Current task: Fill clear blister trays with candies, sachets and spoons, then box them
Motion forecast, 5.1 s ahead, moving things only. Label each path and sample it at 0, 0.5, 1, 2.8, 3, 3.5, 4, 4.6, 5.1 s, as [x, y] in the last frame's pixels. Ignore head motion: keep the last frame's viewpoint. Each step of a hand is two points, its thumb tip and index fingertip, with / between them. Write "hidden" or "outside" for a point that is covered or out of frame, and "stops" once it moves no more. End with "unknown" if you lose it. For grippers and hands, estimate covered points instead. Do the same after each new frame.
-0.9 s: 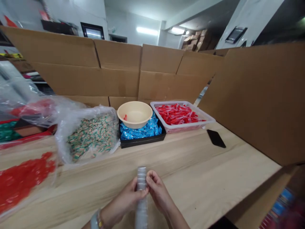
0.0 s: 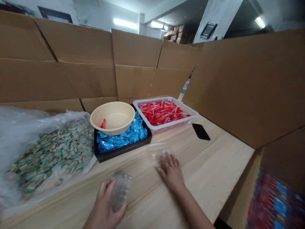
clear blister tray: [160, 155] [166, 158] stops
clear blister tray: hidden hidden [169, 186] [185, 180] stops
clear blister tray: hidden hidden hidden [198, 202] [202, 197] [205, 200] stops
clear blister tray: hidden hidden hidden hidden hidden hidden [130, 192] [119, 187] [119, 187]
clear blister tray: [119, 192] [115, 208] [108, 213] hidden [143, 208] outside outside outside outside
left hand: [121, 201]/[119, 181] [124, 197]/[129, 189] [121, 195]/[125, 185] unknown
right hand: [164, 166]/[166, 157] [125, 181]/[127, 187] [190, 189]/[190, 195] [207, 207]/[212, 205] [203, 196]/[207, 194] outside [144, 190]/[149, 194] outside outside

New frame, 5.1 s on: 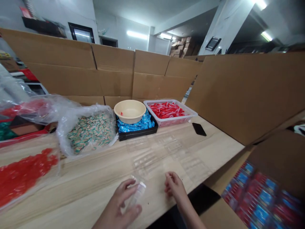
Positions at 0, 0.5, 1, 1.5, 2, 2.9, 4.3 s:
clear blister tray: [170, 142] [170, 142] [170, 142] [170, 142] [162, 138] [164, 139] [164, 139]
clear blister tray: [182, 156] [182, 156] [182, 156] [170, 154] [169, 155] [171, 158] [171, 158]
clear blister tray: [196, 170] [196, 170] [192, 171] [185, 174] hidden hidden hidden
clear blister tray: [138, 146] [145, 152] [143, 143] [143, 143] [138, 143] [137, 147] [137, 147]
clear blister tray: [149, 165] [149, 165] [149, 164] [139, 166] [143, 165] [140, 167] [140, 167]
clear blister tray: [133, 196] [161, 190] [163, 190] [149, 191] [150, 194] stops
cream plastic basin: [130, 111] [130, 111] [130, 111] [130, 111] [130, 111] [136, 98] [130, 105]
left hand: [143, 205]/[144, 186] [149, 156]/[145, 146] [168, 183]/[164, 161] [151, 192]/[154, 170] [141, 157]/[140, 145] [126, 120]/[127, 120] [138, 129]/[137, 120]
right hand: [162, 174]/[164, 175] [180, 175]/[180, 177] [186, 159]/[189, 153] [166, 161]/[168, 153] [155, 140]/[155, 136] [145, 105]/[144, 103] [140, 122]/[139, 117]

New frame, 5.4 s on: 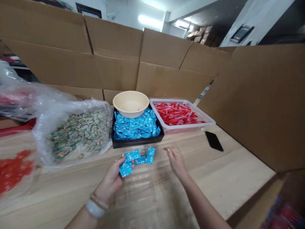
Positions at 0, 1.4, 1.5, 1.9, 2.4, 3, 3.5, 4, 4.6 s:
clear blister tray: [177, 181] [177, 181] [177, 181] [177, 181] [177, 181] [177, 181] [177, 181] [172, 174] [171, 172]
blue sachet: [151, 155] [174, 152] stops
blue sachet: [132, 155] [176, 165] [187, 173] [181, 177] stops
blue sachet: hidden [167, 169] [163, 176] [154, 191] [147, 192] [143, 190] stops
blue sachet: [126, 169] [166, 183] [159, 186] [156, 206] outside outside stops
blue sachet: hidden hidden hidden hidden hidden hidden [167, 141] [205, 217] [205, 224]
left hand: [128, 157]/[130, 156] [173, 165]/[171, 162] [169, 173]/[169, 168] [167, 199]/[164, 195] outside/[147, 224] [148, 207]/[155, 189] [147, 158]/[148, 144] [192, 203]/[197, 187] [197, 206]/[194, 183]
right hand: [169, 150]/[164, 151] [184, 160]/[184, 162] [189, 167]/[189, 170] [164, 205]/[161, 197] [158, 189]/[160, 189] [147, 143]/[146, 140] [177, 148]/[173, 149] [215, 212]/[209, 212] [230, 220]/[227, 206]

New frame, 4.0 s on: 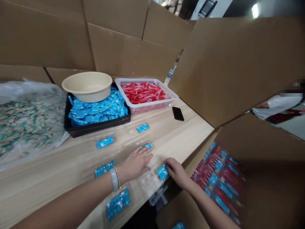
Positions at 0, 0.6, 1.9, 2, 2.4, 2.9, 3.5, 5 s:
blue sachet: [163, 172] [164, 180] stops
red wrapped spoon: hidden hidden hidden hidden hidden [128, 119] [126, 128] [127, 127]
red wrapped spoon: hidden hidden hidden hidden hidden [134, 118] hidden [138, 142]
left hand: [149, 167]/[154, 154] [154, 167]/[155, 151] [124, 115]/[127, 109] [123, 111]/[126, 107] [138, 91]/[134, 86] [100, 137]/[104, 138] [88, 141]/[94, 135] [127, 184]/[131, 166]
right hand: [168, 167]/[164, 168] [176, 169]/[176, 160] [141, 99]/[140, 96] [141, 94]/[141, 92] [130, 82]/[131, 90] [118, 120]/[119, 121] [129, 124]/[128, 126] [156, 143]/[152, 142]

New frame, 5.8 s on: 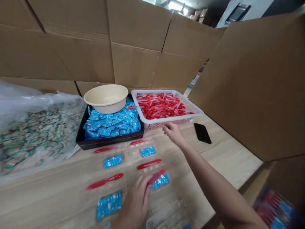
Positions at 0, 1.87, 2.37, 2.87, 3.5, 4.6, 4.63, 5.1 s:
red wrapped spoon: hidden hidden [119, 172] outside outside hidden hidden hidden
red wrapped spoon: hidden hidden [129, 179] outside hidden hidden hidden hidden
left hand: [149, 187]/[153, 176] [110, 134]/[110, 123] [119, 180]/[130, 162] outside outside [78, 215]/[85, 177] [67, 212]/[75, 177] outside
right hand: [163, 126]/[161, 128] [143, 111]/[144, 111] [128, 162]/[125, 161] outside/[166, 211] outside/[157, 223] [144, 161]/[146, 152] [139, 159]/[142, 151] [33, 147]/[33, 145]

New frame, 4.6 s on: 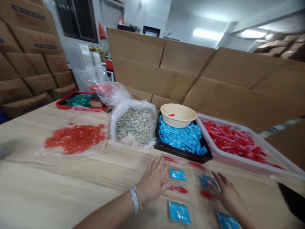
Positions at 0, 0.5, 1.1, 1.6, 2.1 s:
left hand: [172, 189]/[169, 166] [116, 136]/[119, 133] [127, 121]/[127, 117] [130, 133]/[132, 128] [145, 126]/[146, 121]
right hand: [210, 183]/[209, 176] [140, 131]/[138, 129] [136, 117]/[138, 114] [134, 126]/[134, 123] [149, 123]/[149, 122]

